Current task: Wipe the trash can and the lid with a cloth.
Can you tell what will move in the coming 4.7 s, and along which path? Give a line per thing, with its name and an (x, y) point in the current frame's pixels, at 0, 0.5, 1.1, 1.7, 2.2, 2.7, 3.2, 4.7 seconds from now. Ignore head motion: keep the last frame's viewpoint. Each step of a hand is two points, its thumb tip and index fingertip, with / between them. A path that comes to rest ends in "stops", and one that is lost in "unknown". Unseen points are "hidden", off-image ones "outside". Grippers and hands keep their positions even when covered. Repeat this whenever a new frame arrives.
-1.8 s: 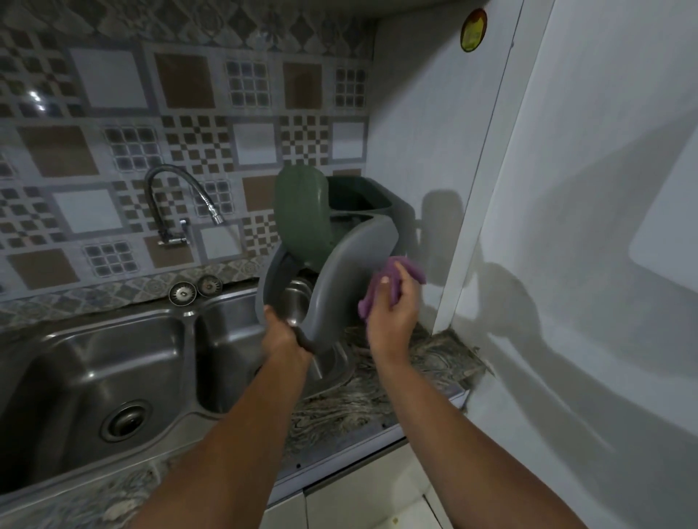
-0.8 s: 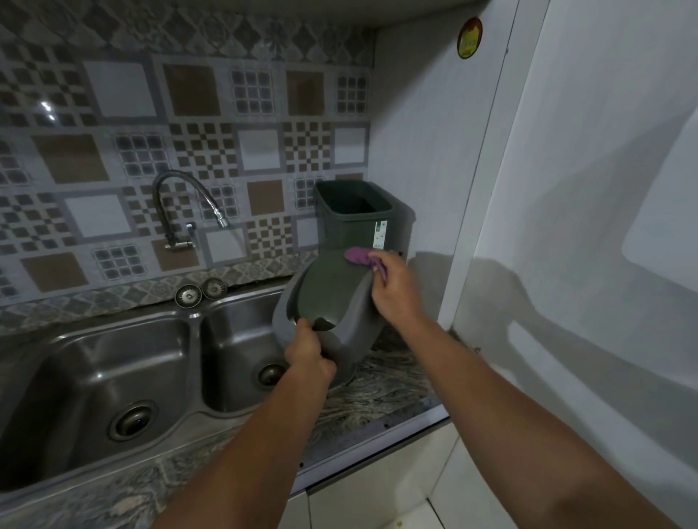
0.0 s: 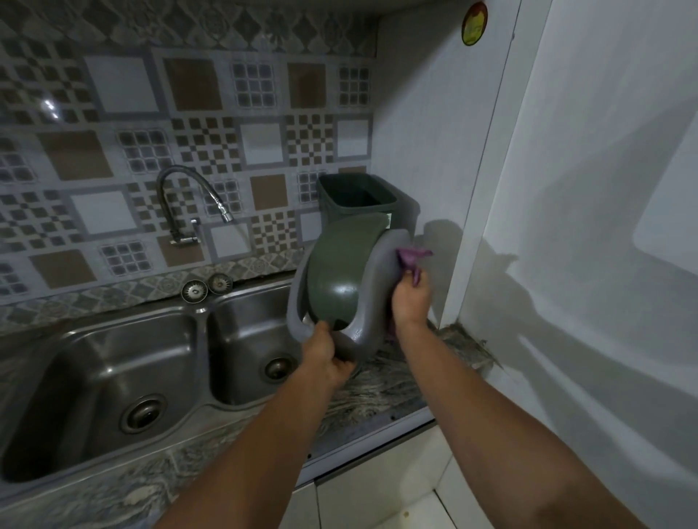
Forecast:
gray and green swing lid: (347, 281) (360, 328) (396, 355) (392, 359) (393, 344) stops
purple cloth: (412, 262) (439, 282) (453, 316) (450, 312) (437, 194) (412, 145) (403, 182) (426, 118)
left hand: (330, 319)/(341, 325) (317, 344)/(314, 349) (354, 327)/(347, 339) (349, 316)/(329, 316) (426, 202)/(418, 188) (379, 161)/(370, 155) (406, 150)/(402, 153) (425, 79)/(414, 79)
right hand: (407, 272)/(398, 270) (455, 270)/(442, 263) (454, 314)/(445, 314) (457, 307)/(448, 312) (433, 200)/(427, 195) (424, 154)/(436, 172) (420, 125)/(406, 108) (425, 97)/(427, 104)

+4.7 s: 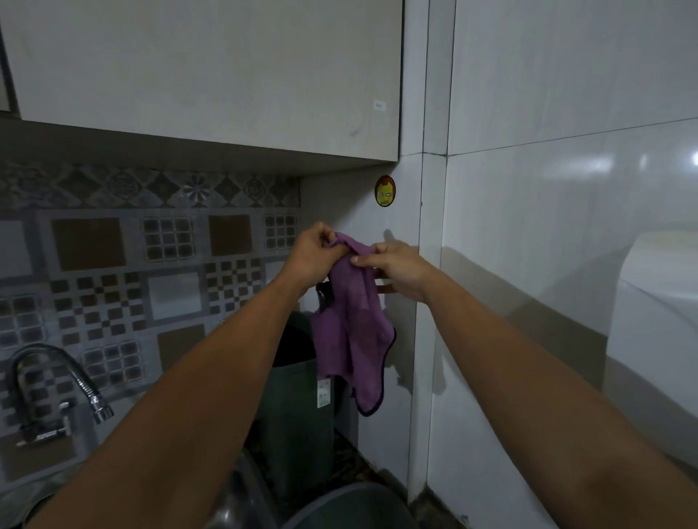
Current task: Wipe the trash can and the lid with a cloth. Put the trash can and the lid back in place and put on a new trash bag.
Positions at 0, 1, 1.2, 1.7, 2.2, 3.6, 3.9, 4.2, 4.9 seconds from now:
gray and green swing lid: (351, 510) (351, 510) (351, 510) (351, 510) (351, 510) outside outside outside outside
purple cloth: (353, 322) (358, 229) (357, 230) (355, 257) (359, 253) (356, 307) (356, 307) (356, 307) hidden
green trash can: (294, 409) (294, 409) (294, 409) (294, 409) (294, 409) (293, 393) (303, 397) (364, 436) outside
left hand: (348, 243)/(337, 243) (362, 195)/(370, 195) (365, 191)/(369, 189) (366, 234)/(371, 223) (305, 307)/(307, 301) outside outside outside outside
right hand: (350, 260)/(353, 263) (391, 185)/(389, 186) (393, 187)/(391, 185) (375, 230)/(383, 206) (346, 305)/(359, 277) (332, 357)/(335, 363) (355, 386)/(352, 382) (461, 512)/(450, 492) outside

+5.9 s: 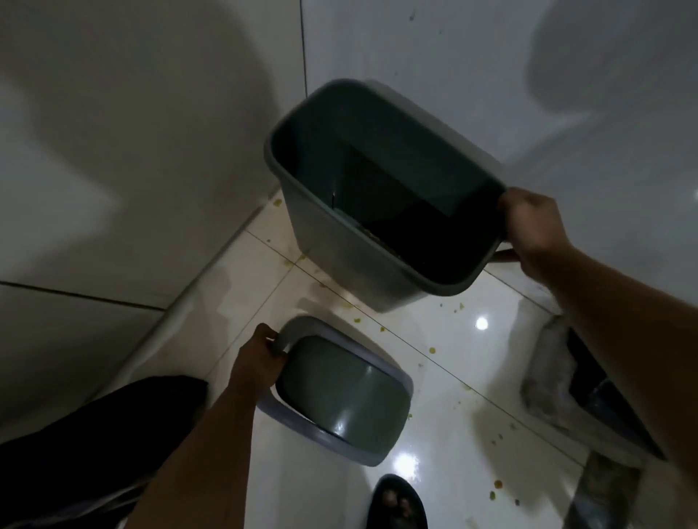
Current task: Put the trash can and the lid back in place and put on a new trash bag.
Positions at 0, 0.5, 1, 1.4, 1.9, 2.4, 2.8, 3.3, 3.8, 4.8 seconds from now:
gray and green swing lid: (338, 390) (340, 395) (348, 402) (343, 398) stops
green trash can: (382, 196) (362, 235) (360, 244) (370, 255) stops
black trash bag: (605, 390) (605, 390) (605, 390) (605, 390) (625, 369) (612, 400) outside hidden hidden hidden
left hand: (282, 355)/(274, 342) (297, 363)/(280, 351) (324, 388)/(309, 353) outside/(596, 479) (679, 412)/(654, 365) outside unknown
right hand: (503, 208)/(480, 205) (494, 214)/(477, 227) (555, 274)/(572, 274) outside outside outside unknown

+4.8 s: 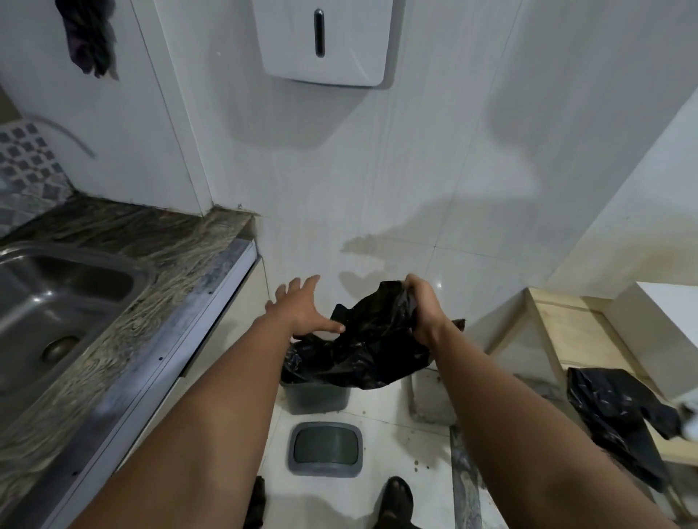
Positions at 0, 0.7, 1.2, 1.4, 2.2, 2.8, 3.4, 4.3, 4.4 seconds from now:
black trash bag: (369, 340) (329, 376) (321, 366) (315, 369) (321, 375) stops
left hand: (345, 328)/(317, 280) (290, 351)/(292, 361) (298, 342)/(302, 347) (306, 349)/(308, 356) (305, 358)/(299, 356) (284, 341)/(288, 340) (282, 349)/(276, 350) (284, 376)/(277, 372) (279, 381)/(276, 376)
right hand: (399, 289)/(400, 301) (375, 324)/(377, 322) (364, 332)/(357, 332) (351, 346)/(344, 347) (353, 351)/(353, 350) (353, 337)/(350, 336) (360, 347)/(356, 346) (358, 363)/(359, 358) (360, 365)/(359, 361)

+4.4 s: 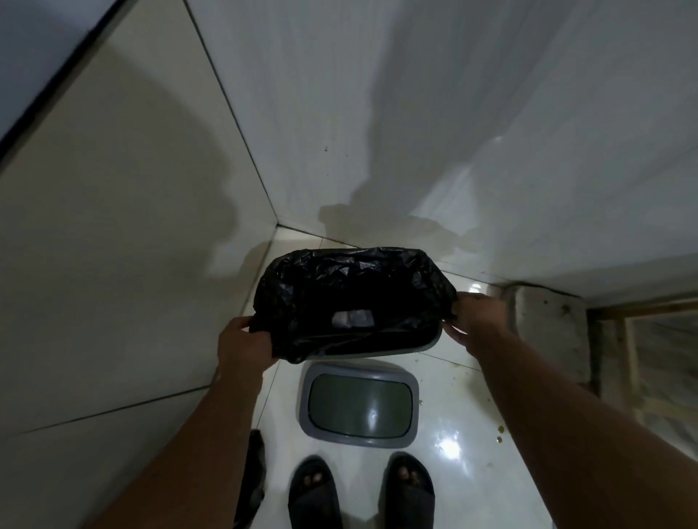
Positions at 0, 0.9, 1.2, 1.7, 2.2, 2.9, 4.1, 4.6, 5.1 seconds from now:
gray and green swing lid: (359, 405) (359, 405) (359, 405) (359, 405) (359, 405) (363, 405) (372, 269) (370, 275) (367, 274)
green trash can: (354, 309) (354, 309) (354, 309) (354, 309) (354, 309) (354, 309) (354, 309) (368, 298) (380, 287)
black trash bag: (353, 300) (357, 281) (359, 277) (362, 274) (364, 272) (354, 322) stops
left hand: (267, 336)/(260, 322) (281, 316)/(282, 308) (282, 309)/(286, 303) (252, 291)/(256, 284) (262, 274)/(259, 270) (322, 377)/(309, 391) (290, 264)/(285, 241) (287, 261)/(278, 238) (284, 261)/(275, 238)
right hand: (450, 309)/(451, 300) (446, 331)/(444, 323) (438, 323)/(438, 321) (451, 321)/(442, 308) (474, 278)/(449, 293) (410, 390)/(412, 406) (445, 256)/(448, 283) (452, 279)/(446, 278) (450, 272)/(445, 272)

